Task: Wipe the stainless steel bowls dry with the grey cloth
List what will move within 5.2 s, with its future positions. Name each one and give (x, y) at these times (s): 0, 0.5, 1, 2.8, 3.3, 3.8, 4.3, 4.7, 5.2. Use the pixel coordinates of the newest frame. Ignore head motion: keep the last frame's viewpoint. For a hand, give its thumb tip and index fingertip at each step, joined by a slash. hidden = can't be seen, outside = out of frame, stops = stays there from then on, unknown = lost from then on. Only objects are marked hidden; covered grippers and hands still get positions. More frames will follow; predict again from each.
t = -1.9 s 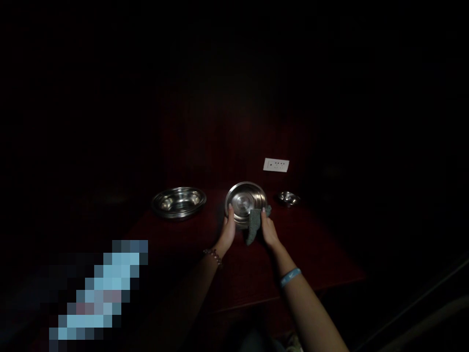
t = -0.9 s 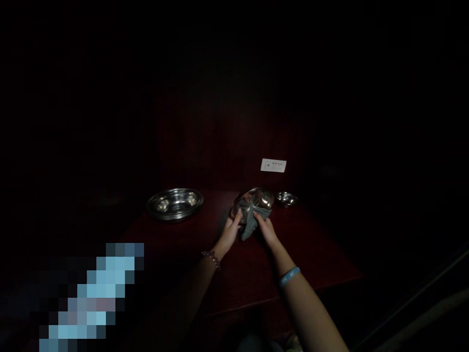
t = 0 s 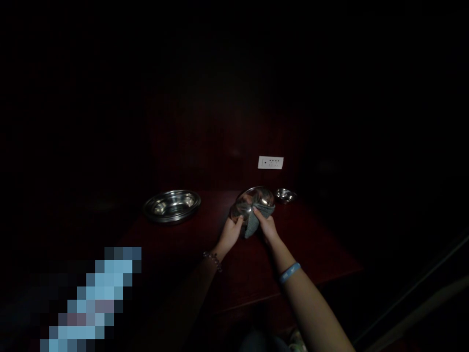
left hand: (243, 215)/(244, 208) (238, 211)/(234, 200) (240, 214)/(240, 208) (241, 216)/(241, 211) (244, 215)/(239, 204) (245, 217)/(244, 208) (240, 215)/(239, 209) (235, 208)/(234, 202) (244, 217)/(242, 208)

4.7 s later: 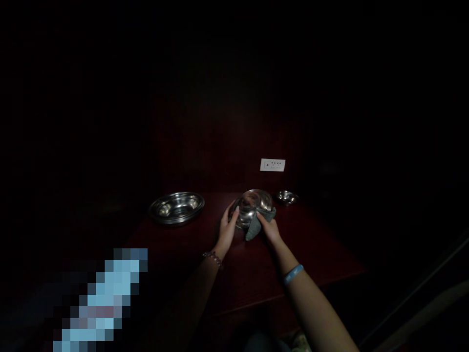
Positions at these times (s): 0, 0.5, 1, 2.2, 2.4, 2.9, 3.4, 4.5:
left hand: (238, 210)/(238, 204) (247, 219)/(246, 210) (239, 213)/(236, 201) (245, 218)/(245, 209) (238, 213)/(238, 204) (251, 223)/(245, 209) (236, 212)/(235, 204) unknown

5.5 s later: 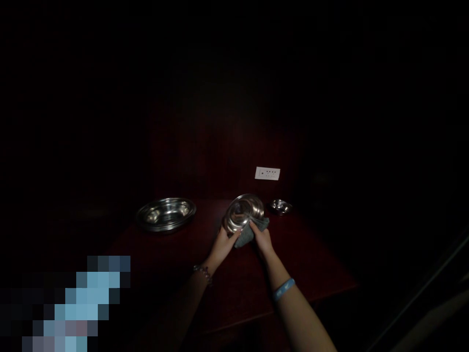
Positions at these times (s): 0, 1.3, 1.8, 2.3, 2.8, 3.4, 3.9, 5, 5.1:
medium stainless steel bowl: (243, 215) (232, 213) (234, 214) (242, 219) (249, 221) (246, 220) (235, 209) (247, 216) (247, 217)
grey cloth: (249, 232) (263, 222) (264, 220) (267, 221) (267, 218) (264, 218) (246, 228) (256, 223) (254, 225)
left hand: (238, 227)/(235, 217) (218, 220)/(220, 220) (219, 220)/(221, 219) (228, 224)/(229, 214) (234, 228)/(238, 210) (231, 225)/(232, 208) (224, 217)/(223, 212) unknown
right hand: (250, 222)/(249, 220) (265, 216)/(265, 214) (271, 216)/(271, 211) (263, 217)/(260, 215) (265, 220)/(270, 206) (261, 221)/(268, 206) (250, 220)/(244, 216) (257, 218)/(257, 215) (256, 219)/(256, 214)

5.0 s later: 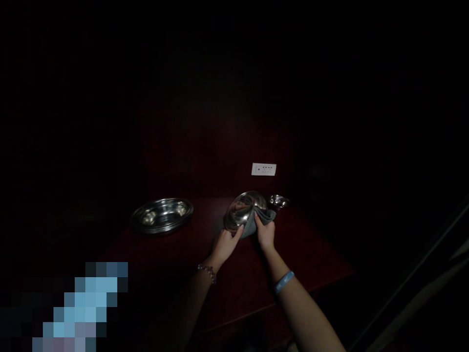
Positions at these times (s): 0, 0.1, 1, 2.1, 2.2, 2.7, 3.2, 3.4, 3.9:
grey cloth: (255, 219) (253, 221) (257, 225) (254, 228) stops
right hand: (256, 214)/(255, 211) (254, 215)/(254, 210) (260, 216)/(259, 217) (258, 219)/(257, 218) (258, 220)/(257, 219) (256, 221)/(254, 221) stops

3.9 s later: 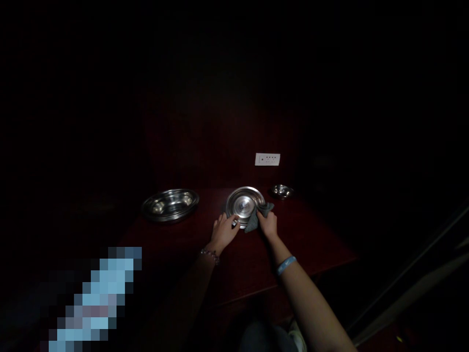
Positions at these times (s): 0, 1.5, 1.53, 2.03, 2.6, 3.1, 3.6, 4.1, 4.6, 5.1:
left hand: (238, 223)/(238, 219) (244, 216)/(228, 202) (245, 216)/(230, 203) (238, 214)/(232, 203) (239, 215)/(232, 204) (236, 213)/(231, 204) (239, 213)/(239, 209) (241, 216)/(242, 212) (236, 210)/(234, 204) (241, 212)/(240, 206)
right hand: (258, 211)/(256, 211) (256, 208)/(255, 209) (256, 208)/(255, 209) (254, 209)/(253, 209) (256, 208)/(254, 208) (253, 207)/(252, 207) (250, 210)/(249, 209) (248, 210)/(247, 206) (254, 206)/(254, 204) (253, 206)/(252, 204)

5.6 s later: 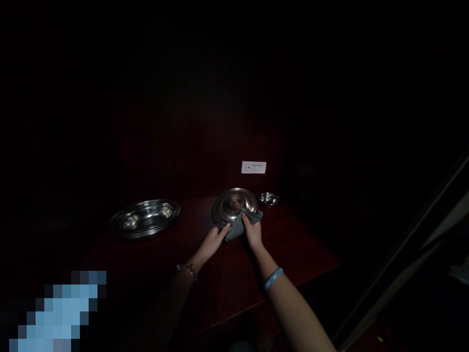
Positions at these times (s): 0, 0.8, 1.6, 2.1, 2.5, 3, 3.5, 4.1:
left hand: (231, 224)/(233, 221) (216, 215)/(220, 218) (227, 226)/(223, 215) (226, 226)/(223, 218) (226, 226)/(222, 219) (218, 221)/(207, 209) (223, 225)/(217, 217) (221, 223)/(215, 216)
right hand: (243, 215)/(243, 210) (240, 217)/(239, 213) (238, 217)/(237, 215) (237, 219)/(236, 215) (240, 217)/(240, 213) (239, 218)/(238, 215) (244, 216)/(242, 215) (240, 219)/(237, 218)

